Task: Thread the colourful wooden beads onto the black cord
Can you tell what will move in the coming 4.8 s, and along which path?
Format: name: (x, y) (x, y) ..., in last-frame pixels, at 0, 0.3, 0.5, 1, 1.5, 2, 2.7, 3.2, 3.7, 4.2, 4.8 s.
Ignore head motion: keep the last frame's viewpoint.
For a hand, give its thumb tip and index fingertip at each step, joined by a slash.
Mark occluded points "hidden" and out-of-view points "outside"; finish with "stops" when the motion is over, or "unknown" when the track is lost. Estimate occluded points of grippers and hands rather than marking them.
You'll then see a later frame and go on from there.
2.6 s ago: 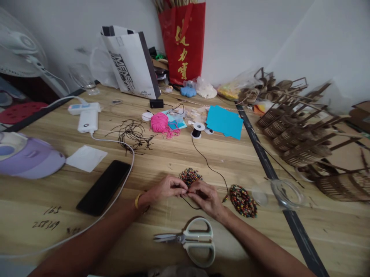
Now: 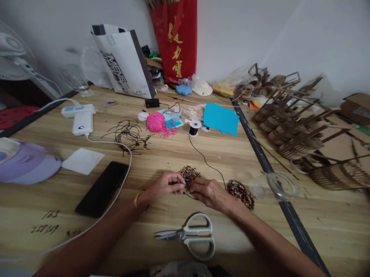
right hand: (193, 193)/(191, 196) (192, 190)/(191, 193) (192, 188)/(191, 190) (192, 185)/(191, 186) (190, 188)/(189, 188) (190, 188)/(189, 188) (189, 189)/(189, 189) stops

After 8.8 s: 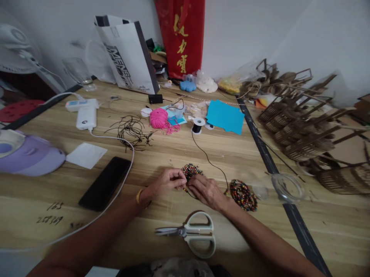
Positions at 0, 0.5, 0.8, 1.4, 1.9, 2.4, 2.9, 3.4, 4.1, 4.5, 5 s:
left hand: (188, 182)/(185, 184) (189, 185)/(186, 186) stops

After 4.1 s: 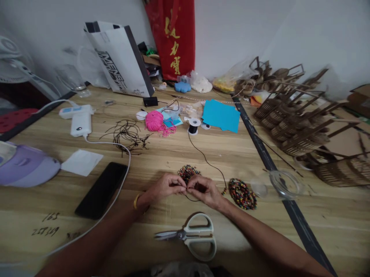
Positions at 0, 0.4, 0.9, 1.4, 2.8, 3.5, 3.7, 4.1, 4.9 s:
left hand: (187, 191)/(186, 190) (188, 191)/(185, 188) (186, 189)/(187, 189) (184, 184)/(181, 186) (184, 187)/(184, 189) (184, 188)/(184, 190) (184, 188)/(185, 190) (184, 189)/(185, 190) (185, 191)/(184, 191)

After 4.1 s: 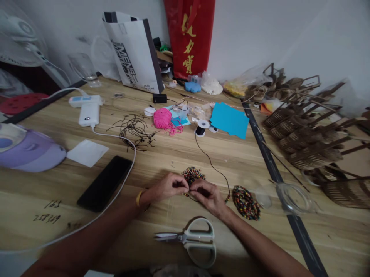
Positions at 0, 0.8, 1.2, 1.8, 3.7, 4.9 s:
black cord: (195, 200) (195, 200) (195, 200) (195, 201) (194, 209) (206, 207)
left hand: (188, 191)/(189, 192) (188, 193)/(188, 193) (188, 194)/(188, 193) (188, 193)/(188, 193) (188, 191)/(184, 193) (186, 187)/(182, 189)

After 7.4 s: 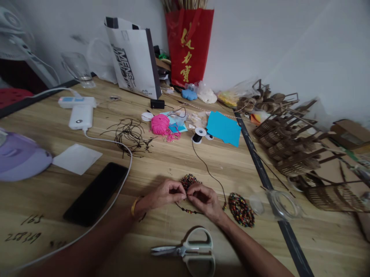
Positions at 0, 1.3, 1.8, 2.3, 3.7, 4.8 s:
small dark wooden bead: (187, 195) (187, 196) (187, 197) (187, 200) (183, 210) (183, 210)
small wooden bead: hidden hidden hidden hidden (201, 181) (187, 194)
right hand: (189, 198)/(188, 197) (189, 199)/(189, 200) (189, 199)/(189, 200) (189, 203)/(188, 205) (204, 184)/(203, 185) (189, 195)/(188, 195)

